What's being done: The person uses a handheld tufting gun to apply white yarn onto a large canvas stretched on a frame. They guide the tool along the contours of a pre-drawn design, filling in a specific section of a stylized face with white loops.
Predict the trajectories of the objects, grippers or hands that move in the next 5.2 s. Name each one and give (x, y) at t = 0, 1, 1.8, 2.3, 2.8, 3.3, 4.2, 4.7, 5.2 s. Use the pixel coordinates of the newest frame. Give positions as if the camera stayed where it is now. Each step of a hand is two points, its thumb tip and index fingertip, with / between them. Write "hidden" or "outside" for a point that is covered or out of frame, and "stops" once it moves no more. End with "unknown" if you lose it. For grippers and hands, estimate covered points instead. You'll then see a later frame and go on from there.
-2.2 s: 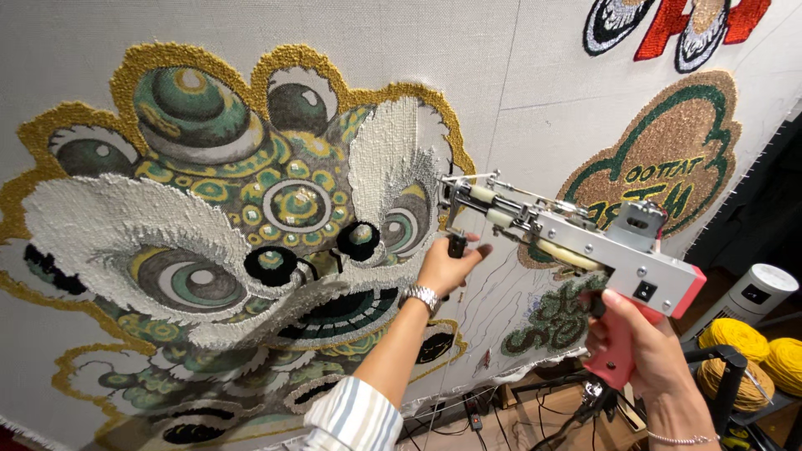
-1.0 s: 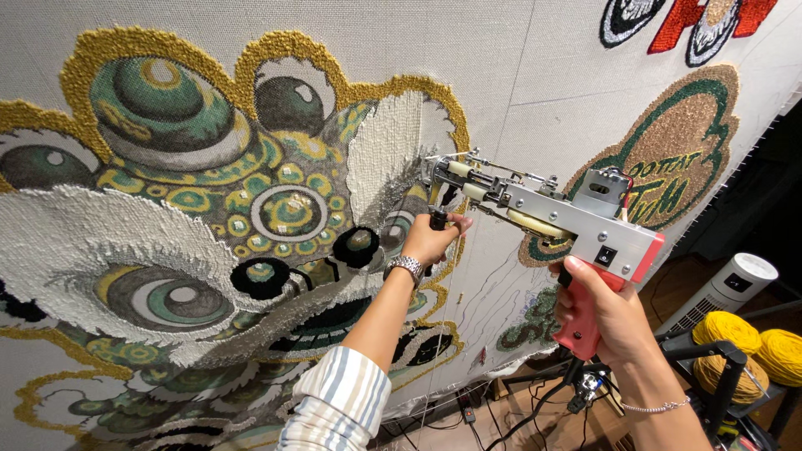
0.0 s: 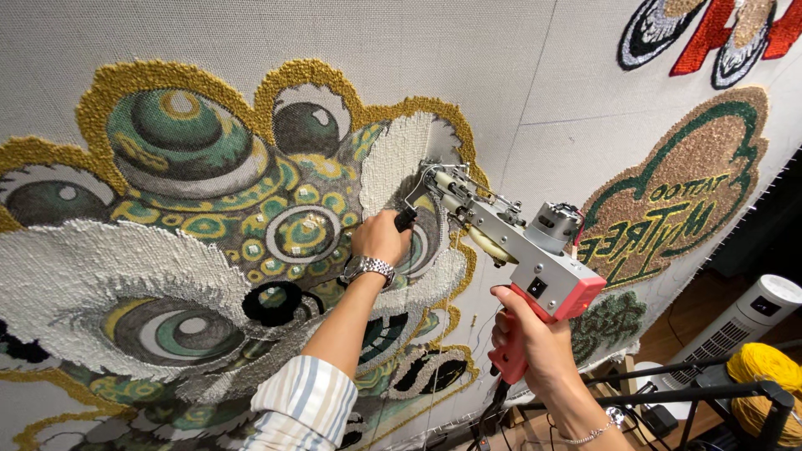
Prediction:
silver tufting gun with pink grip: (521, 251) (513, 232) (518, 216) (532, 199) (558, 200) (635, 237) (582, 257) (567, 251) (526, 250)
left hand: (411, 227)/(401, 224) (408, 212)/(402, 219) (409, 190)/(401, 197) (409, 176)/(402, 176) (460, 191)/(454, 184) (504, 224)/(499, 230) (474, 267)/(476, 273) (471, 252)/(465, 259) (446, 236)/(444, 241)
right hand: (502, 294)/(503, 298) (496, 281)/(502, 283) (502, 267)/(507, 266) (510, 250)/(515, 251) (549, 262)/(537, 251) (648, 309)/(604, 290) (600, 319)/(581, 321) (577, 308)/(554, 305) (515, 301)/(508, 298)

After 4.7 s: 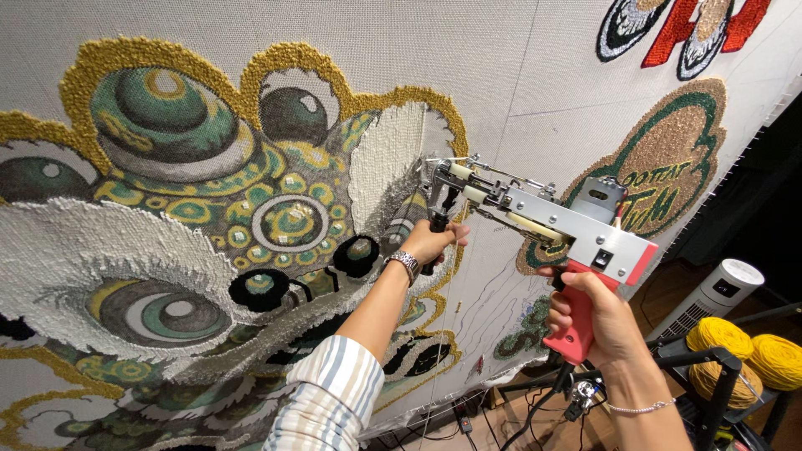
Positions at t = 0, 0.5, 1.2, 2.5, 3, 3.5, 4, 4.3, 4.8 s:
silver tufting gun with pink grip: (558, 225) (520, 225) (521, 227) (493, 217) (503, 209) (511, 196) (517, 189) (525, 180) (535, 169)
left hand: (466, 229)/(460, 236) (442, 214)/(439, 220) (437, 222)/(432, 229) (407, 195)/(392, 202) (409, 186)/(398, 193) (412, 173)/(401, 182) (414, 170)/(404, 177) (417, 160)/(406, 168) (423, 146)/(412, 153)
right hand: (568, 275)/(546, 275) (511, 271)/(503, 269) (512, 272)/(505, 273) (485, 264)/(480, 267) (493, 255)/(486, 256) (500, 243)/(496, 248) (503, 237)/(500, 244) (511, 229)/(507, 235) (519, 220)/(513, 227)

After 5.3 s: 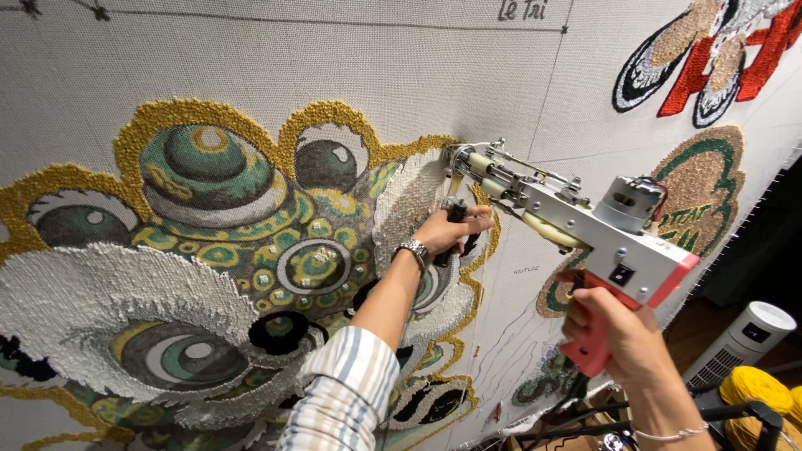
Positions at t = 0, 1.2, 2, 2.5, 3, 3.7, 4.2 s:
silver tufting gun with pink grip: (584, 234) (601, 277) (551, 251) (544, 253) (544, 251) (550, 241) (555, 230)
left hand: (488, 221)/(487, 215) (494, 275)/(489, 283) (475, 249)/(470, 254) (466, 244)/(462, 252) (466, 240)/(466, 239) (467, 223)/(463, 237) (468, 211)/(468, 215)
right hand: (579, 293)/(560, 281) (616, 338)/(608, 335) (552, 305)/(544, 301) (539, 302)/(533, 305) (539, 302)/(533, 304) (544, 291)/(538, 294) (552, 281)/(546, 283)

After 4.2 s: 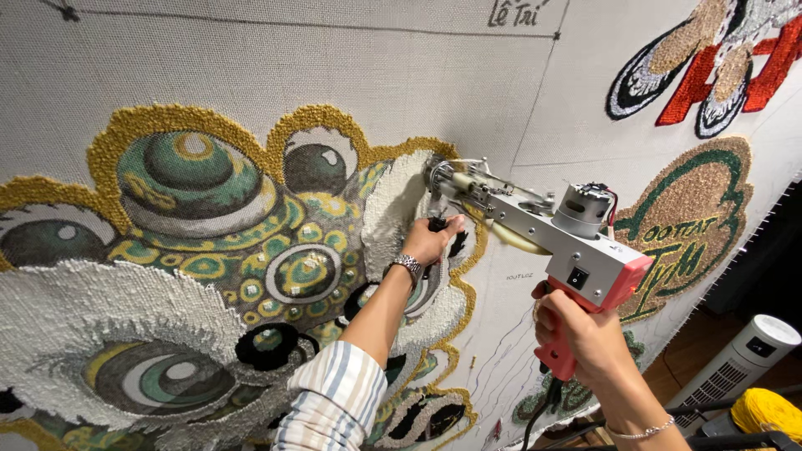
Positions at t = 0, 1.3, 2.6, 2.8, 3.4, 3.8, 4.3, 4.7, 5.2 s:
silver tufting gun with pink grip: (550, 241) (625, 273) (584, 285) (582, 279) (547, 273) (535, 267) (537, 261) (540, 252) (547, 245)
left hand: (461, 220)/(461, 224) (507, 250)/(501, 254) (480, 284)/(479, 291) (479, 283)/(477, 289) (463, 269)/(454, 274) (457, 248)/(450, 255) (459, 238)/(450, 248) (460, 231)/(453, 243) (459, 223)/(457, 230)
right hand: (548, 295)/(541, 296) (638, 345)/(621, 330) (603, 352)/(600, 356) (596, 345)/(577, 334) (548, 327)/(536, 321) (527, 318)/(521, 321) (533, 313)/(526, 312) (535, 304)/(526, 301) (541, 298)/(534, 297)

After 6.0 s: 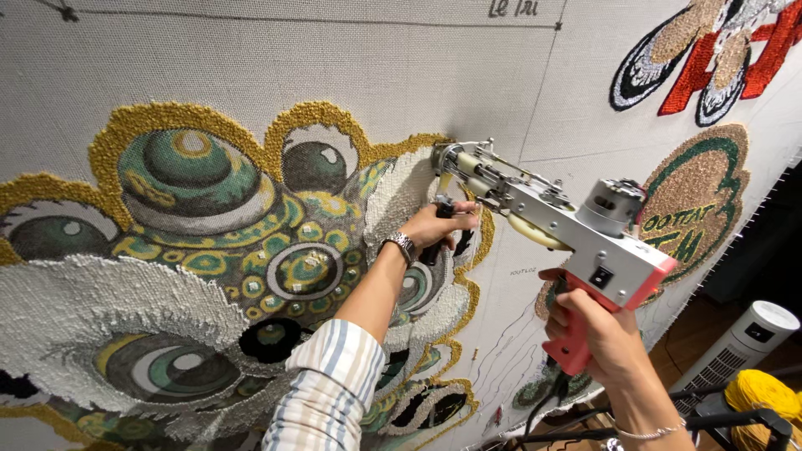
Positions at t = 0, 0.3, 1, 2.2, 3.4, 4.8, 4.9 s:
silver tufting gun with pink grip: (568, 234) (608, 253) (594, 292) (538, 275) (525, 275) (504, 273) (504, 272)
left hand: (475, 219)/(475, 211) (502, 228)/(508, 230) (493, 280)/(495, 287) (463, 266)/(460, 273) (448, 265)/(438, 272) (442, 240)/(437, 253) (443, 240)/(436, 252)
right hand: (562, 295)/(545, 279) (617, 322)/(589, 298) (610, 363)/(607, 364) (537, 332)/(523, 324) (518, 322)/(505, 318) (500, 322)/(499, 321) (501, 321)/(502, 322)

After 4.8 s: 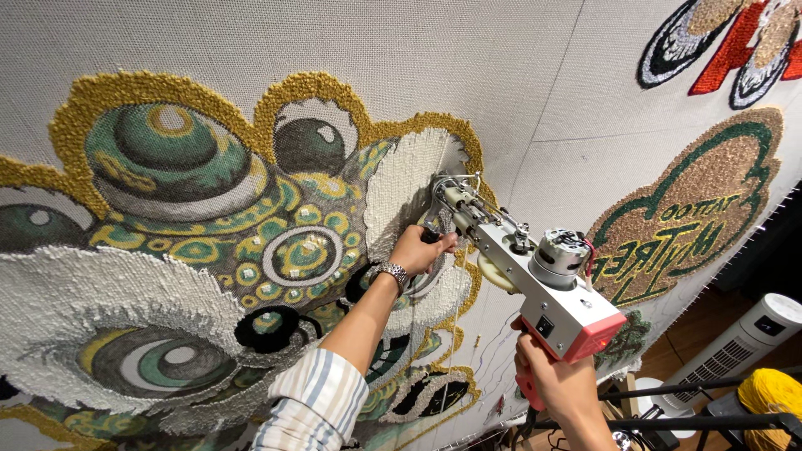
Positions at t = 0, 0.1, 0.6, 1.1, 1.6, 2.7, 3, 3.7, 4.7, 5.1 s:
silver tufting gun with pink grip: (526, 278) (526, 277) (536, 271) (550, 256) (565, 246) (649, 269) (674, 311) (624, 316) (571, 280) (541, 281)
left hand: (455, 236)/(448, 250) (456, 236)/(446, 249) (457, 230)/(447, 243) (460, 221)/(450, 232) (466, 208)/(457, 223) (529, 239)/(533, 242) (539, 275)/(535, 278) (499, 299)/(504, 306) (480, 263)/(472, 270) (460, 259)/(457, 268)
right hand: (523, 337)/(520, 334) (524, 336)/(523, 336) (533, 327)/(529, 325) (546, 315)/(538, 312) (563, 309)/(552, 304) (659, 356)/(630, 321) (682, 398)/(647, 360) (647, 399)/(607, 375) (574, 354)/(556, 336) (543, 345)/(531, 329)

